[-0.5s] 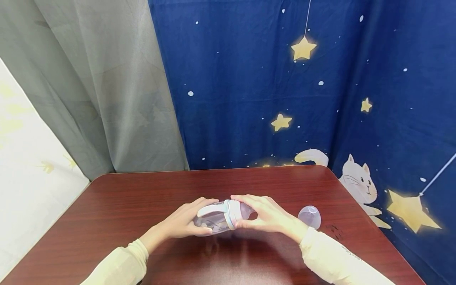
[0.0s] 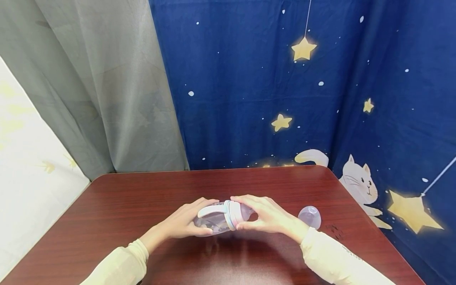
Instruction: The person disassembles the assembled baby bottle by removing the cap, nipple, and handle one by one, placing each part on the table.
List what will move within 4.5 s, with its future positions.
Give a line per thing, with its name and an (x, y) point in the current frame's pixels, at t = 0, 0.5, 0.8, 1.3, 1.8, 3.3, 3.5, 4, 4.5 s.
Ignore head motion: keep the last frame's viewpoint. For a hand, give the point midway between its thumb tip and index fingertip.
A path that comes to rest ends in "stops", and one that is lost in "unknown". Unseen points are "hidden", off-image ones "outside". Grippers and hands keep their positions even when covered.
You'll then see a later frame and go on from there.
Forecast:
pink nipple collar with straw: (239, 213) (238, 213) (237, 214) (238, 214) (238, 215) (242, 216) (243, 215) (244, 213) (246, 207)
right hand: (230, 214) (229, 214) (229, 215) (229, 217) (230, 219) (235, 220) (236, 219) (237, 216) (239, 210)

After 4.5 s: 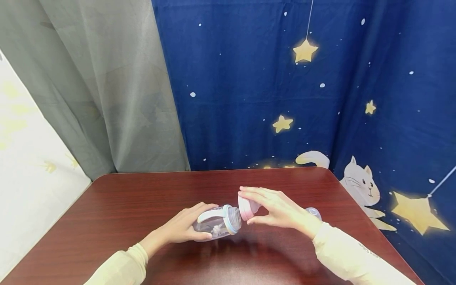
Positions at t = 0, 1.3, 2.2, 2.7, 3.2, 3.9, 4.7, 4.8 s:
pink nipple collar with straw: (247, 207) (254, 189) (262, 180) (265, 177) (271, 178) (278, 181) (286, 186) (287, 186)
right hand: (240, 211) (246, 192) (254, 182) (257, 179) (263, 180) (270, 183) (278, 187) (279, 188)

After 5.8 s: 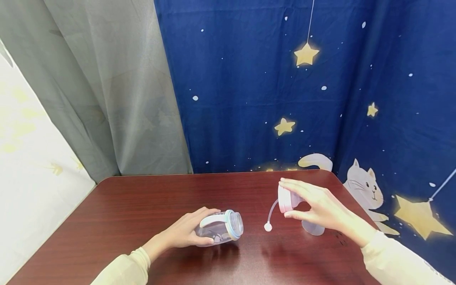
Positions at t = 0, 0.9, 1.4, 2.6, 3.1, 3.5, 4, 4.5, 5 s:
pink nipple collar with straw: (288, 199) (289, 206) (291, 212) (294, 225) (294, 229) (296, 239) (295, 247) (294, 251) (295, 251)
right hand: (279, 200) (282, 209) (284, 214) (285, 226) (286, 232) (287, 241) (286, 250) (286, 254) (286, 254)

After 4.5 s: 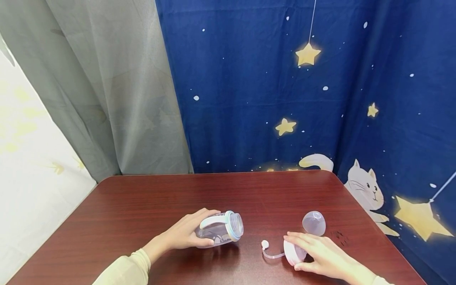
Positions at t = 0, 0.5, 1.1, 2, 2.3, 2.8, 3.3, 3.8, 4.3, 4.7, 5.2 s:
right hand: (286, 254) (286, 254) (286, 254) (284, 254) (280, 246) (259, 232) (253, 228) (248, 229) (242, 231) (238, 231) (237, 232)

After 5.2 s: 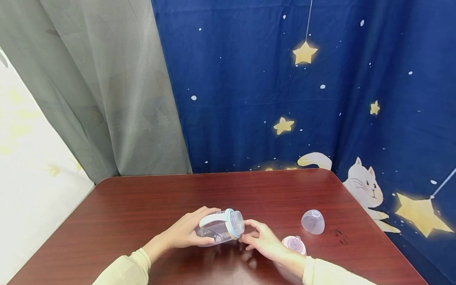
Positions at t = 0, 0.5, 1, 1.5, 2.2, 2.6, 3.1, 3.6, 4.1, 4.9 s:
white and blue bottle handle ring: (229, 221) (230, 221) (230, 221) (232, 220) (240, 215) (244, 210) (250, 203) (255, 198) (258, 191) (263, 180)
right hand: (235, 232) (231, 233) (234, 233) (236, 230) (243, 226) (248, 223) (255, 216) (260, 210) (262, 204) (263, 194)

